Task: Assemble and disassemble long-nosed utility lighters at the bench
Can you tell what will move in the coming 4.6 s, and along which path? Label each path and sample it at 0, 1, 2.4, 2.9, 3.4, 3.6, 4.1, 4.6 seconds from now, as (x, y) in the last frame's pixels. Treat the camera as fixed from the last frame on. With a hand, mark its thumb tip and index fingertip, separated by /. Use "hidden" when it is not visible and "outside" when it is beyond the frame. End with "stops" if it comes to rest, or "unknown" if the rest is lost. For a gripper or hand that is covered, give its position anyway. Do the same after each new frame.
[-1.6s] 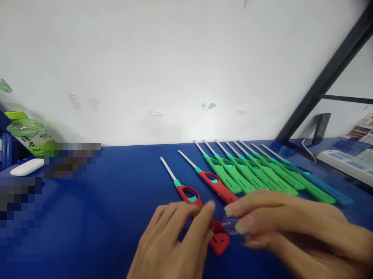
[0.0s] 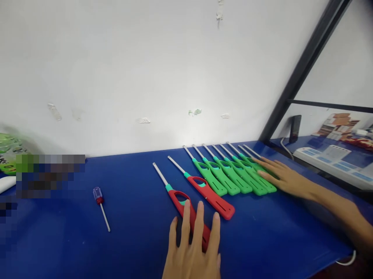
small screwdriver with purple handle: (101, 204) (101, 204) (101, 204) (93, 204) (135, 242) (161, 227) (209, 232) (179, 266)
red utility lighter: (188, 213) (153, 190) (145, 219) (132, 237) (132, 237) (132, 237) (138, 239) (143, 270)
red utility lighter: (207, 193) (171, 186) (164, 199) (167, 193) stops
green utility lighter: (210, 178) (189, 184) (178, 193) stops
green utility lighter: (223, 179) (198, 184) (193, 200) (193, 200) (193, 200) hidden hidden hidden
green utility lighter: (235, 177) (206, 184) (207, 199) (207, 199) (207, 199) hidden hidden hidden
green utility lighter: (247, 177) (219, 194) (222, 208) (222, 208) (222, 208) hidden hidden hidden
green utility lighter: (255, 176) (229, 185) (225, 199) (225, 199) (225, 199) (225, 199) hidden hidden
green utility lighter: (257, 169) (235, 175) (232, 186) stops
blue utility lighter: (265, 162) (248, 169) (263, 191) stops
left hand: (213, 246)/(218, 214) (188, 218)/(194, 188) (114, 220)/(115, 200) (58, 245)/(84, 221) (104, 248)/(113, 257) (117, 231)/(142, 212) (137, 245)/(147, 235) (144, 278)/(150, 257)
right hand: (257, 172)/(254, 163) (233, 181)/(229, 167) outside/(132, 274) (159, 275)/(152, 236) (143, 217)/(142, 208) (180, 202)/(177, 212) (201, 196)/(198, 215) (177, 224)/(175, 243)

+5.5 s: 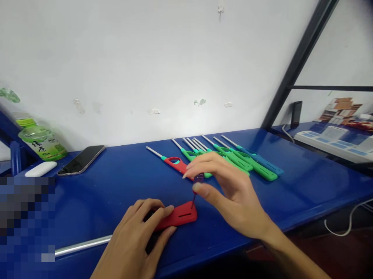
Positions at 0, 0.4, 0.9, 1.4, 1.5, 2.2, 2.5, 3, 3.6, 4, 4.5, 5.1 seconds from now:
right hand: (191, 183)/(185, 179) (193, 183)/(193, 180) (198, 177)/(185, 177) (193, 187)/(192, 185) (196, 185)/(194, 187) (194, 186)/(197, 184) (195, 187)/(190, 182) (198, 183)/(195, 180) (189, 195)/(188, 181) (194, 180)/(188, 168) (189, 189)/(187, 178) (195, 181)/(186, 167)

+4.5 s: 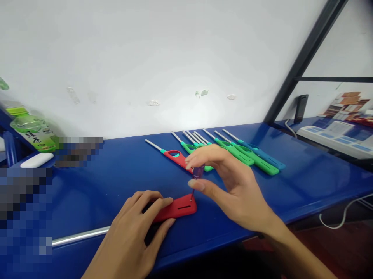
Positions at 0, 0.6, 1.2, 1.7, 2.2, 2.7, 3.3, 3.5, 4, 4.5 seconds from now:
small screwdriver with purple handle: (196, 177) (195, 176) (197, 176) (195, 180) (193, 183) (204, 202) (234, 184) (237, 179) (239, 188) (238, 176)
left hand: (171, 214)/(173, 202) (171, 215)/(174, 202) (170, 215)/(173, 201) (169, 216)/(173, 202) (169, 215)/(173, 203) (167, 216)/(174, 201) (167, 219)/(173, 206) (165, 219)/(173, 206) (166, 216)/(172, 208) (166, 216)/(172, 206)
right hand: (189, 181)/(187, 170) (195, 174)/(186, 158) (197, 172)/(189, 154) (183, 191)/(185, 167) (194, 181)/(180, 167) (181, 192)/(200, 207) (195, 201)/(190, 206) (194, 200)/(193, 206) (195, 199)/(191, 204) (187, 199)/(192, 201)

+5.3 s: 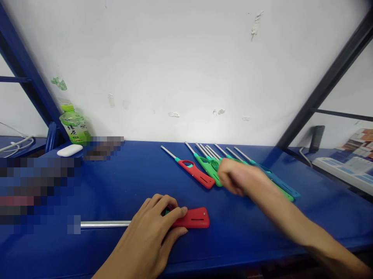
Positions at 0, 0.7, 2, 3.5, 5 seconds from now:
small screwdriver with purple handle: hidden hidden (210, 189) (211, 192) (222, 203)
right hand: (225, 165)/(234, 194) (221, 161)/(237, 190) (216, 177)/(203, 177) (208, 186)/(207, 183) (201, 211)/(204, 214)

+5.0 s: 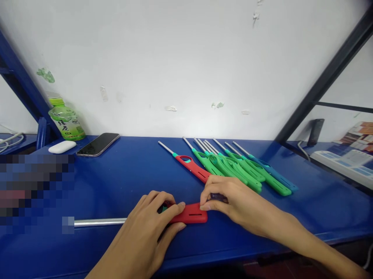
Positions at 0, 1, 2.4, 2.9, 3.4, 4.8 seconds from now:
small screwdriver with purple handle: (220, 198) (203, 185) (235, 190) stops
red utility lighter: (184, 214) (183, 212) (170, 214) (194, 218) (210, 217) (199, 229)
tiny screw: (202, 206) (189, 192) (164, 177) stops
teal lighter trigger: hidden hidden (162, 211) (185, 214) (200, 218) (187, 225)
metal lighter nozzle with wires: hidden hidden (83, 225) (106, 213) (100, 234) (120, 220)
left hand: (179, 219)/(188, 208) (178, 215)/(188, 207) (145, 221)/(155, 193) unknown
right hand: (199, 207)/(202, 209) (188, 185)/(189, 189) (213, 202)/(203, 193) (203, 233)/(198, 207) (223, 225)/(213, 207) (213, 224)/(201, 215)

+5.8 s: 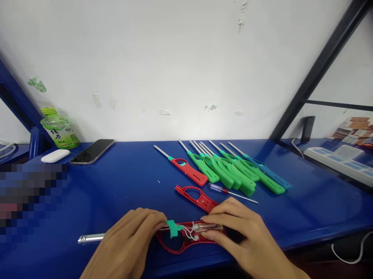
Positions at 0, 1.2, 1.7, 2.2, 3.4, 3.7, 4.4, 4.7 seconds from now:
red utility lighter: (191, 239) (188, 240) (188, 236) (183, 238) stops
teal lighter trigger: (173, 228) (164, 207) stops
clear lighter fuel tank: (206, 227) (197, 230) (193, 212) stops
metal lighter nozzle with wires: (102, 237) (102, 237) (102, 237) hidden (69, 269) (97, 224) (127, 145) (129, 145)
left hand: (153, 225)/(163, 224) (171, 235)/(187, 232) (149, 209)/(159, 205) unknown
right hand: (203, 229)/(200, 220) (208, 233)/(201, 227) (197, 208)/(196, 205) (205, 242)/(198, 243) (204, 242)/(197, 242) (204, 241)/(197, 243) (202, 240)/(199, 241) (201, 240)/(198, 239)

